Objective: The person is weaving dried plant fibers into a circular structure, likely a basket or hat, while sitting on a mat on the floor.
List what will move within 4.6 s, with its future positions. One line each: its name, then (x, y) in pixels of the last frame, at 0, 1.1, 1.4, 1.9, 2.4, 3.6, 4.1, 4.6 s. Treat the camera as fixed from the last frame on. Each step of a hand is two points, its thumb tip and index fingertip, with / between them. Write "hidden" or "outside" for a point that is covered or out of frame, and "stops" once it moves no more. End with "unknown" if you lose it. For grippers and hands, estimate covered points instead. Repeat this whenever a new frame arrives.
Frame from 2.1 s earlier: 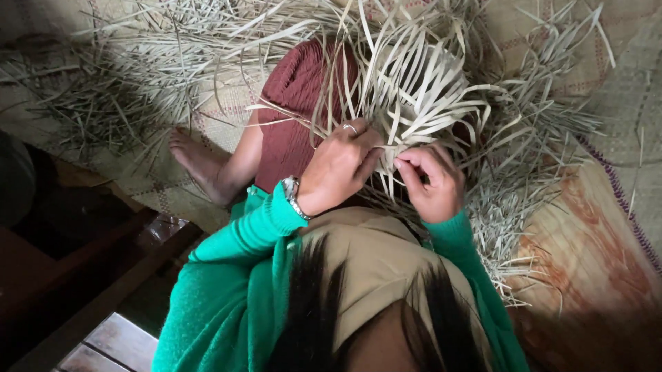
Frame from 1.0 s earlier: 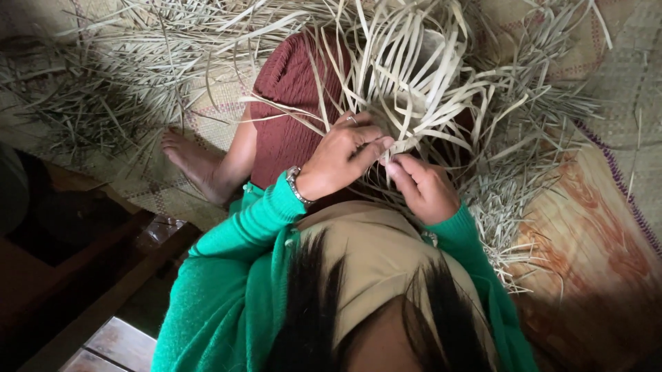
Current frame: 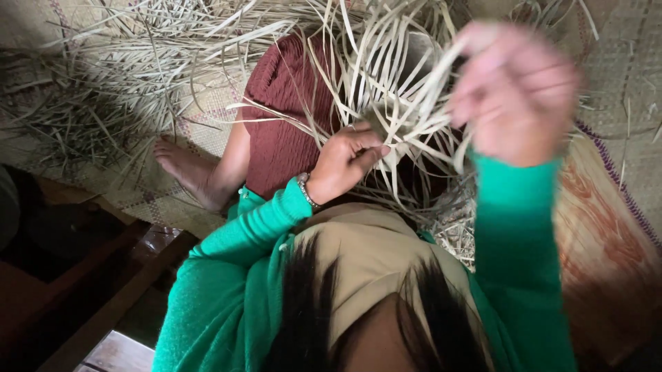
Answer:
left hand: (383, 153)/(380, 155) (372, 144)/(378, 147) (375, 150)/(380, 150) (386, 145)/(379, 148) (382, 145)/(377, 152) (387, 153)/(382, 162) (381, 150)/(375, 152) (384, 146)/(385, 144)
right hand: (487, 60)/(486, 47) (373, 174)/(377, 177) (372, 177)/(376, 183) (382, 172)/(390, 168) (383, 173)/(387, 168) (402, 158)/(408, 160) (444, 149)/(459, 153) (383, 155)/(393, 150)

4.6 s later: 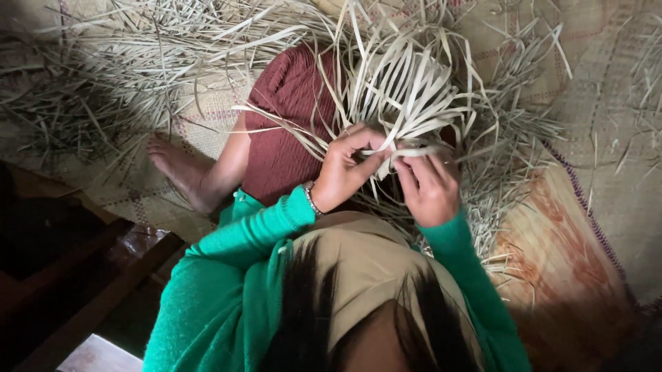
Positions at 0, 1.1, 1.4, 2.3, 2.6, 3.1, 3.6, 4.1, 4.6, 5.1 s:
partly woven straw basket with loose fiber ends: (405, 109) (393, 112) (392, 106) (411, 104) (408, 106) (405, 109) (420, 101) (411, 101) (405, 103) (411, 102)
left hand: (390, 152)/(391, 150) outside (234, 128)/(207, 94) (379, 131)/(390, 134) (376, 140)/(389, 144) (368, 130)/(378, 135) (381, 153)/(390, 155) (381, 156)/(387, 152) (376, 169)/(373, 171) (381, 149)/(384, 150)
right hand: (389, 160)/(398, 156) (382, 162)/(392, 126) (382, 158)/(389, 123) (384, 153)/(369, 148) (378, 154)/(373, 154) (414, 217)/(412, 215) (483, 239)/(483, 243) (389, 161)/(390, 156) (387, 156)/(393, 152) (380, 175)/(384, 181)

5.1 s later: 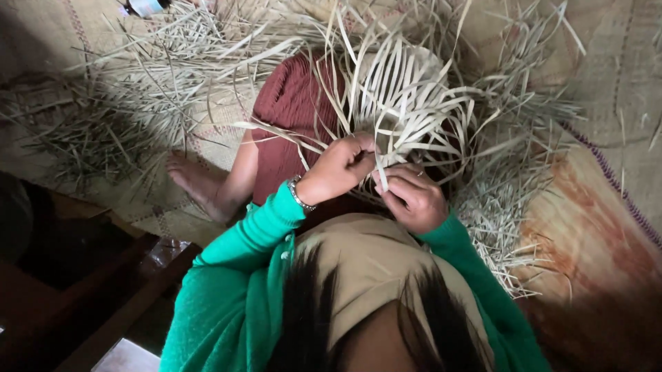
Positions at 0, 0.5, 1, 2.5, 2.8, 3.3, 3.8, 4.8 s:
left hand: (374, 160)/(378, 160) (379, 162)/(381, 164) (382, 166)/(376, 169) (384, 170)/(377, 173) (384, 170)/(380, 171) (377, 162)/(379, 168) (381, 168)/(380, 172) (385, 166)/(378, 171)
right hand: (376, 185)/(380, 190) (420, 194)/(420, 191) (415, 185)/(408, 179) (414, 155)/(413, 136) (392, 157)/(394, 147) (390, 173)/(394, 174) (415, 204)/(418, 202) (416, 164)/(405, 148)

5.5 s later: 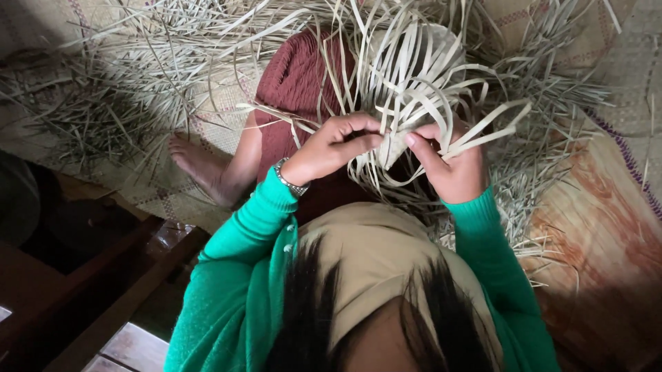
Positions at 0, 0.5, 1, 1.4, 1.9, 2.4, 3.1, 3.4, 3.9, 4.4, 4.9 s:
partly woven straw basket with loose fiber ends: (411, 93) (409, 94) (402, 95) (404, 93) (396, 96) (396, 95) (395, 100) (398, 96) (391, 100) (396, 92) (406, 91)
left hand: (379, 141)/(381, 148) (394, 135)/(374, 152) (392, 144)/(389, 142) (392, 140)/(391, 127) (389, 115)/(379, 103) (394, 142)/(376, 135) (369, 160)/(364, 119) (405, 166)/(406, 144) (16, 132)/(25, 131) (263, 115)/(259, 71) (371, 118)/(379, 120)
right hand: (412, 140)/(415, 138) (402, 156)/(402, 160) (515, 175)/(630, 104) (404, 157)/(407, 141) (381, 144)/(386, 134) (391, 135)/(381, 143) (394, 135)/(387, 122) (397, 144)/(393, 135) (394, 137)/(388, 114) (403, 143)/(407, 130) (422, 187)/(421, 174)

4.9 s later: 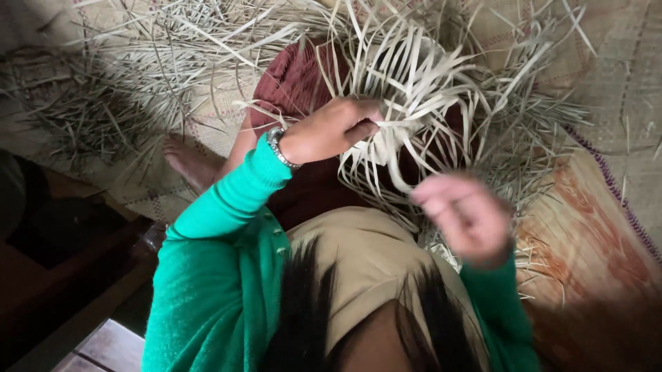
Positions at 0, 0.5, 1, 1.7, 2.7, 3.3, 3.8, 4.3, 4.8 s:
left hand: (371, 126)/(378, 128) (373, 141)/(379, 148) (369, 146)/(378, 154) (369, 149)/(374, 151) (360, 154)/(359, 162) (357, 147)/(359, 165) (371, 156)/(368, 165) (368, 153)/(373, 148) (372, 161)/(370, 163)
right hand: (419, 193)/(419, 181) (433, 153)/(437, 142) (388, 146)/(386, 144) (371, 158)/(368, 156) (374, 156)/(371, 147) (372, 162)/(372, 156) (384, 157)/(374, 151) (380, 148)/(379, 144) (382, 151)/(374, 151)

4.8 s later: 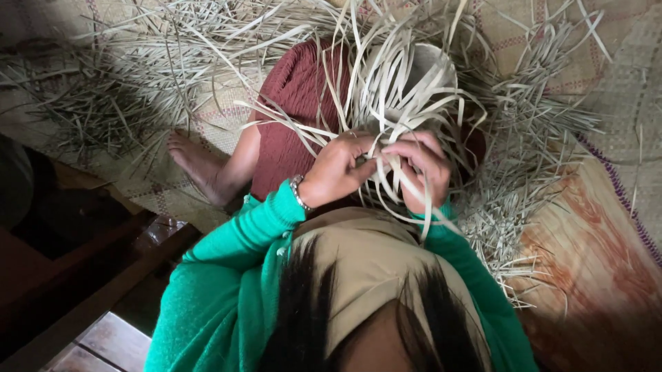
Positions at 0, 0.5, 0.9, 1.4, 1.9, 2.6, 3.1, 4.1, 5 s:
left hand: (379, 161)/(377, 163) (370, 149)/(377, 153) (381, 157)/(380, 160) (373, 148)/(379, 151) (390, 142)/(382, 156) (379, 124)/(368, 128) (393, 146)/(393, 134) (364, 132)/(368, 127) (366, 135)/(367, 139)
right hand: (389, 150)/(382, 151) (387, 163)/(379, 162) (398, 143)/(404, 143) (389, 157)/(394, 155) (374, 165)/(375, 161) (627, 209)/(589, 202) (544, 283)/(532, 268) (359, 193)/(374, 185) (364, 160)/(353, 154)

